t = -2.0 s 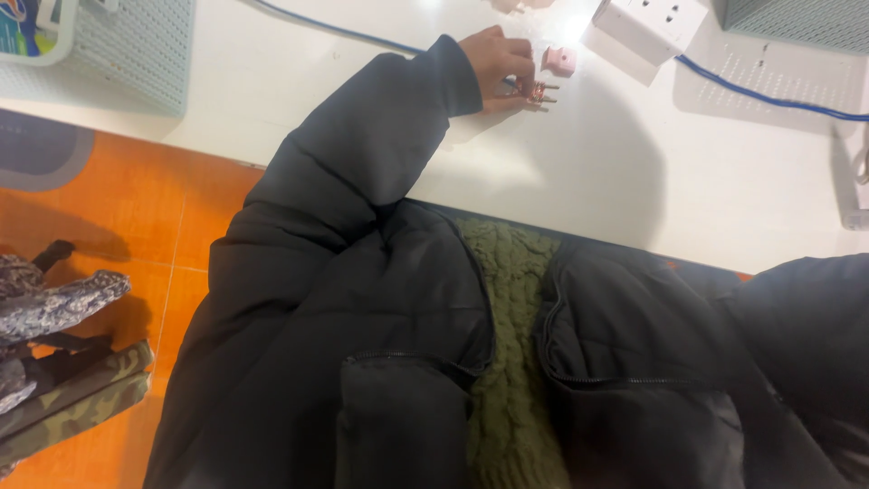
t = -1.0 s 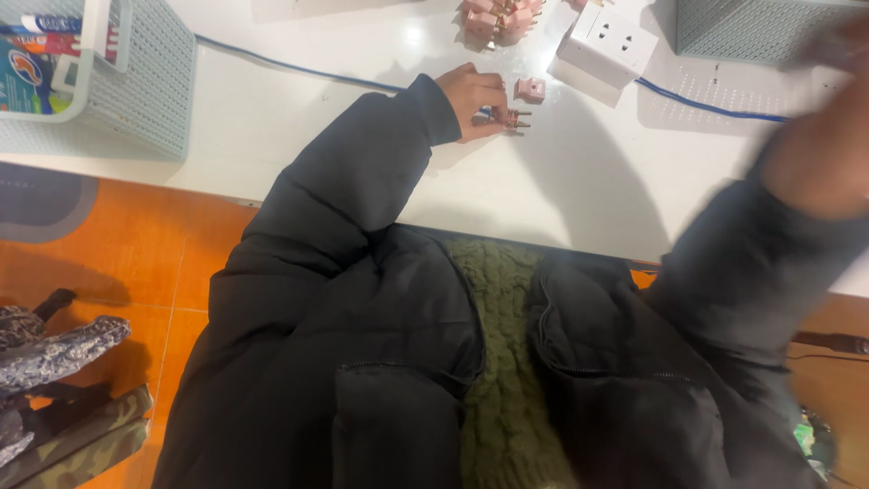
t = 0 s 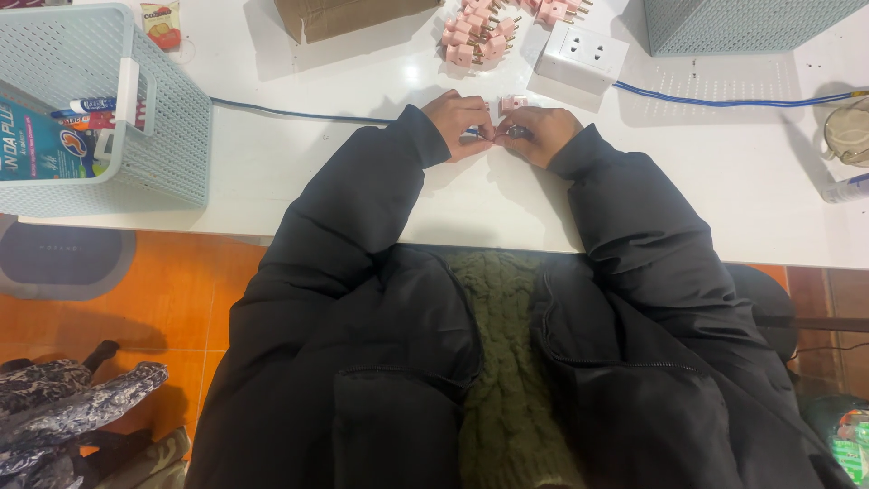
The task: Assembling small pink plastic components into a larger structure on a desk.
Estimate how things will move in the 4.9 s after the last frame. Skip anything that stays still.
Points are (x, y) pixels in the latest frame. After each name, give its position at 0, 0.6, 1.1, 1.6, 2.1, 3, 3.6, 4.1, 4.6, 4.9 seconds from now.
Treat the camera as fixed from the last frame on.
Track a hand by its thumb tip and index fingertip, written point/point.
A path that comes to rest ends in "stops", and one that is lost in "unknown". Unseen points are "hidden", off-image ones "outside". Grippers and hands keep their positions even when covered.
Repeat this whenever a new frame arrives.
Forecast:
right hand: (498, 140)/(501, 134) (497, 142)/(504, 137) (497, 139)/(504, 135) (497, 140)/(501, 138) (500, 139)/(501, 137) (495, 141)/(504, 134) (496, 140)/(505, 134) (498, 143)/(499, 135) (499, 141)/(504, 134) (517, 140)/(501, 132)

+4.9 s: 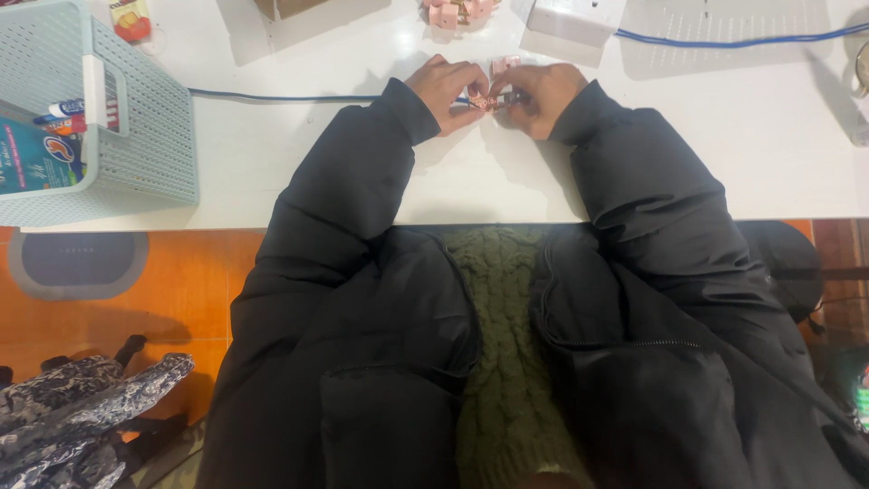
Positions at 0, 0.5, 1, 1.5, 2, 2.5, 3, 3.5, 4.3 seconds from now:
right hand: (512, 106)/(495, 98) (490, 109)/(500, 98) (491, 110)/(492, 102) (499, 107)/(491, 102) (487, 95)/(500, 88) (489, 97)/(496, 88) (487, 104)/(495, 92) (489, 105)/(491, 94) (496, 94)/(494, 93)

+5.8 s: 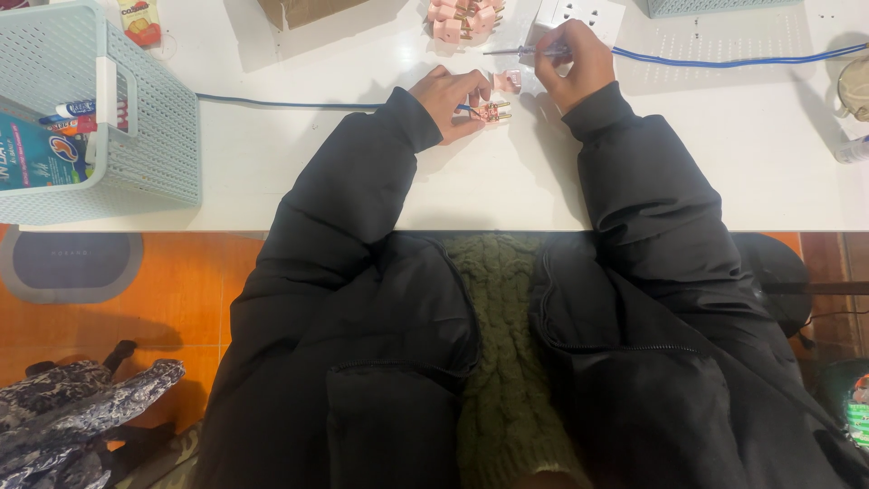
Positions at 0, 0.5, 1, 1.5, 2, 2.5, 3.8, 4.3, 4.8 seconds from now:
small clear-handled screwdriver: (532, 52) (520, 64) (519, 64) (510, 62) (511, 62) (509, 62) (515, 63) stops
right hand: (544, 53)/(543, 51) (537, 70)/(528, 61) (526, 70)/(522, 56) (498, 107)/(500, 95) (499, 108)/(502, 101) (498, 108)/(502, 102) (503, 118)/(509, 108) (500, 123)/(504, 116) (509, 119)/(514, 112)

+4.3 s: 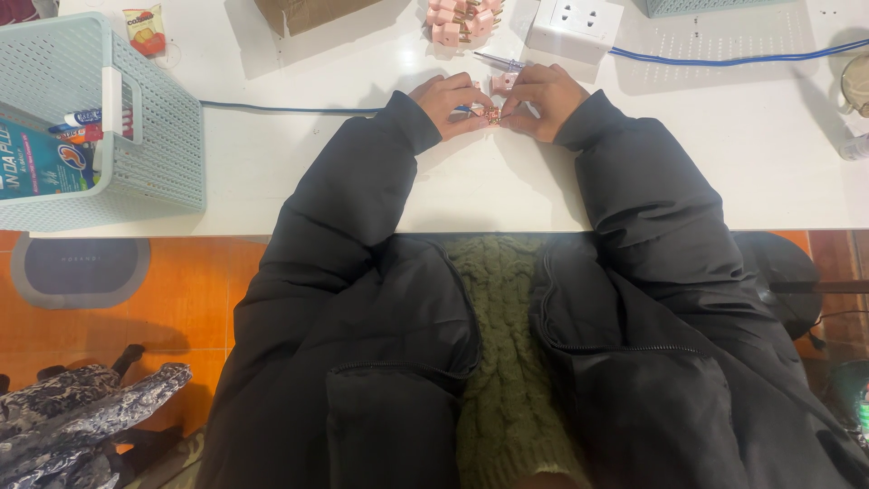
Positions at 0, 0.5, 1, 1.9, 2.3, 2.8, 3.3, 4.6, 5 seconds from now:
left hand: (486, 120)/(491, 108) (486, 120)/(490, 108) (486, 118)/(489, 107) (457, 80)/(460, 72) (450, 74)/(459, 78) (445, 84)/(449, 81) (449, 86)/(451, 84) (482, 103)/(471, 107) (479, 101)/(472, 109)
right hand: (501, 124)/(504, 116) (510, 120)/(515, 113) (514, 109)/(511, 101) (510, 105)/(508, 97) (510, 104)/(508, 96) (512, 104)/(508, 98) (509, 105)/(509, 97) (479, 113)/(491, 103) (483, 109)/(490, 101)

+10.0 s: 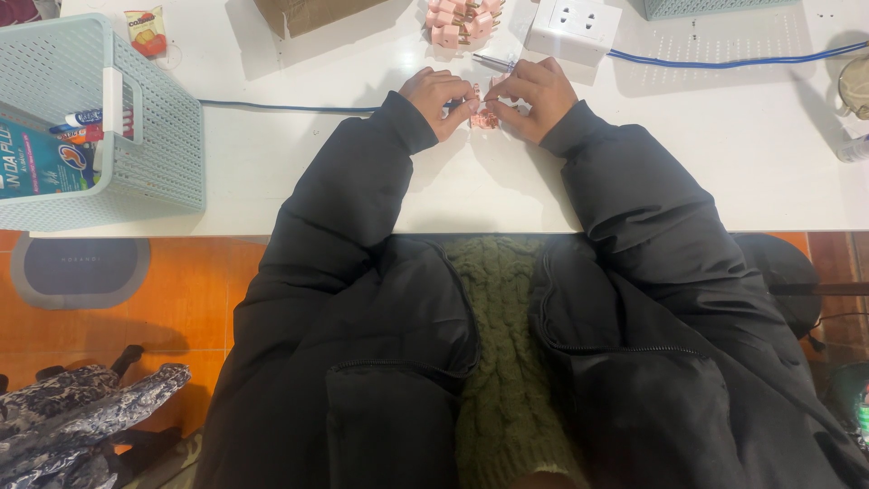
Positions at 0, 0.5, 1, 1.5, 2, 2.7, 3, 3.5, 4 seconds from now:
dark blue electrical cable: (299, 107) (299, 108) (299, 107) (290, 106) (279, 102) (286, 105) stops
left hand: (475, 101)/(464, 112) (476, 102)/(467, 111) (475, 103)/(467, 113) (453, 96)/(446, 106) (446, 92)/(438, 97) (461, 109)/(454, 106) (482, 122)/(475, 105) (484, 126)/(478, 111) (484, 128)/(480, 112)
right hand: (490, 101)/(488, 100) (486, 108)/(488, 102) (489, 102)/(490, 106) (493, 97)/(492, 83) (501, 90)/(499, 86) (496, 111)/(496, 101) (497, 110)/(497, 106) (499, 110)/(503, 106) (503, 115)/(508, 109)

